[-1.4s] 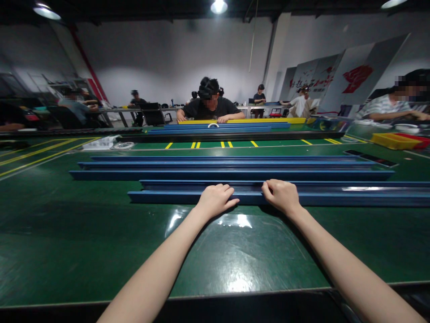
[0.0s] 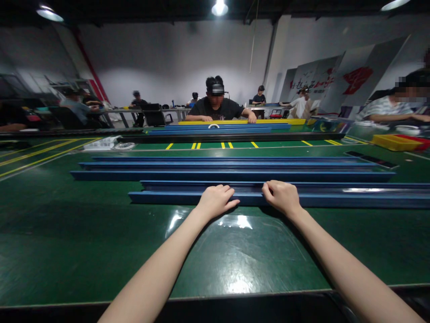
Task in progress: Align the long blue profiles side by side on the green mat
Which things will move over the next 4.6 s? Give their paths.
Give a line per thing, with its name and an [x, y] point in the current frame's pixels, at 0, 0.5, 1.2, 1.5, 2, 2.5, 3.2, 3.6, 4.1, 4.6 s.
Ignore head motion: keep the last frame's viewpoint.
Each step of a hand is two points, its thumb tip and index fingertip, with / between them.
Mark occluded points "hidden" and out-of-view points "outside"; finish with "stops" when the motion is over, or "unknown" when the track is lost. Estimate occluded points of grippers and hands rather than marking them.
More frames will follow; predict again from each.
long blue channel profile: [300, 195] [300, 195] [299, 195] [299, 195] [300, 195] [300, 195] [315, 194] [316, 195] [316, 194] [322, 194]
right hand: [264, 185]/[269, 193] [264, 185]/[269, 194] [264, 185]/[269, 194] [262, 187]/[267, 194] [256, 188]/[260, 194] [258, 185]/[262, 193] [277, 182]/[282, 193] [267, 185]/[272, 194] [259, 184]/[264, 192] [269, 183]/[273, 193]

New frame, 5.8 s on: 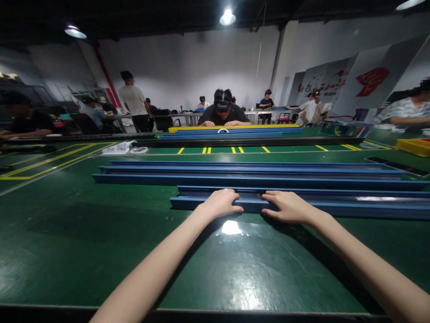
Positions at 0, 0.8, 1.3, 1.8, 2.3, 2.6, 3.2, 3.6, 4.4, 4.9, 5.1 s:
long blue channel profile: [343, 205] [326, 204] [310, 204] [305, 205] [303, 205] [302, 205] [299, 204] [299, 204] [288, 204] [277, 205] [274, 204]
left hand: [243, 209]/[240, 202] [214, 207]/[211, 202] [196, 206]/[191, 203] [196, 207]/[185, 205] [196, 206]/[183, 205] [195, 206]/[182, 205] [196, 206]/[180, 205] [196, 206]/[181, 206] [186, 208]/[183, 203] [184, 208]/[179, 204] [184, 208]/[178, 205]
right hand: [264, 210]/[260, 201] [231, 208]/[237, 207] [213, 204]/[221, 206] [215, 207]/[219, 204] [215, 207]/[220, 204] [215, 205]/[221, 206] [215, 204]/[221, 208] [215, 204]/[220, 207] [213, 206]/[215, 205] [194, 206]/[197, 207] [188, 206]/[190, 208]

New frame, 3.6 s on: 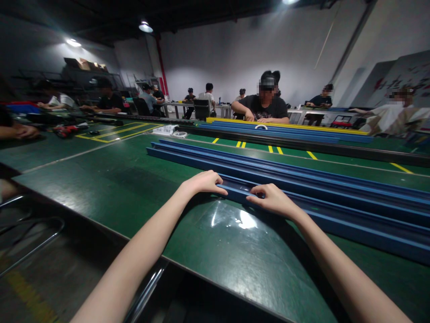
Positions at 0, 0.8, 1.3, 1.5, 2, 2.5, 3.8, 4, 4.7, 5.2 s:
long blue channel profile: [361, 226] [342, 222] [327, 219] [322, 216] [343, 220] [400, 237] [333, 212] [319, 209] [303, 201] [274, 193]
left hand: [228, 194]/[214, 190] [218, 194]/[215, 189] [216, 193]/[211, 189] [216, 193]/[210, 189] [235, 193]/[231, 189] [284, 214]/[279, 203] [208, 179]/[204, 178] [240, 188]/[239, 181] [232, 181]/[231, 182] [248, 190]/[246, 184]
right hand: [248, 197]/[251, 202] [246, 199]/[246, 199] [227, 194]/[227, 196] [221, 193]/[221, 195] [251, 199]/[257, 204] [320, 221]/[326, 223] [288, 198]/[294, 202] [280, 195]/[285, 200] [311, 206]/[315, 207] [290, 196]/[294, 201]

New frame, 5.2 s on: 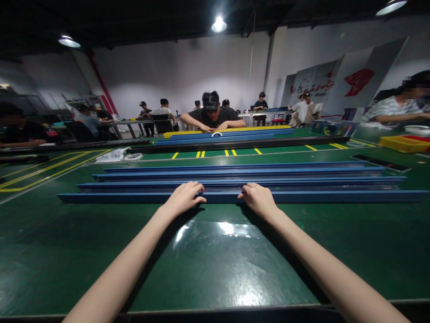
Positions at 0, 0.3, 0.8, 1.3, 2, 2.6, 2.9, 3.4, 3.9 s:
long blue channel profile: [228, 195] [225, 194] [229, 194] [226, 193] [227, 186] stops
left hand: [205, 199]/[204, 194] [210, 192]/[204, 195] [193, 185]/[191, 189] [195, 183]/[194, 181] [191, 174]/[192, 174] stops
right hand: [241, 193]/[245, 196] [240, 196]/[247, 194] [265, 182]/[271, 187] [263, 178]/[264, 181] [255, 171]/[255, 173] stops

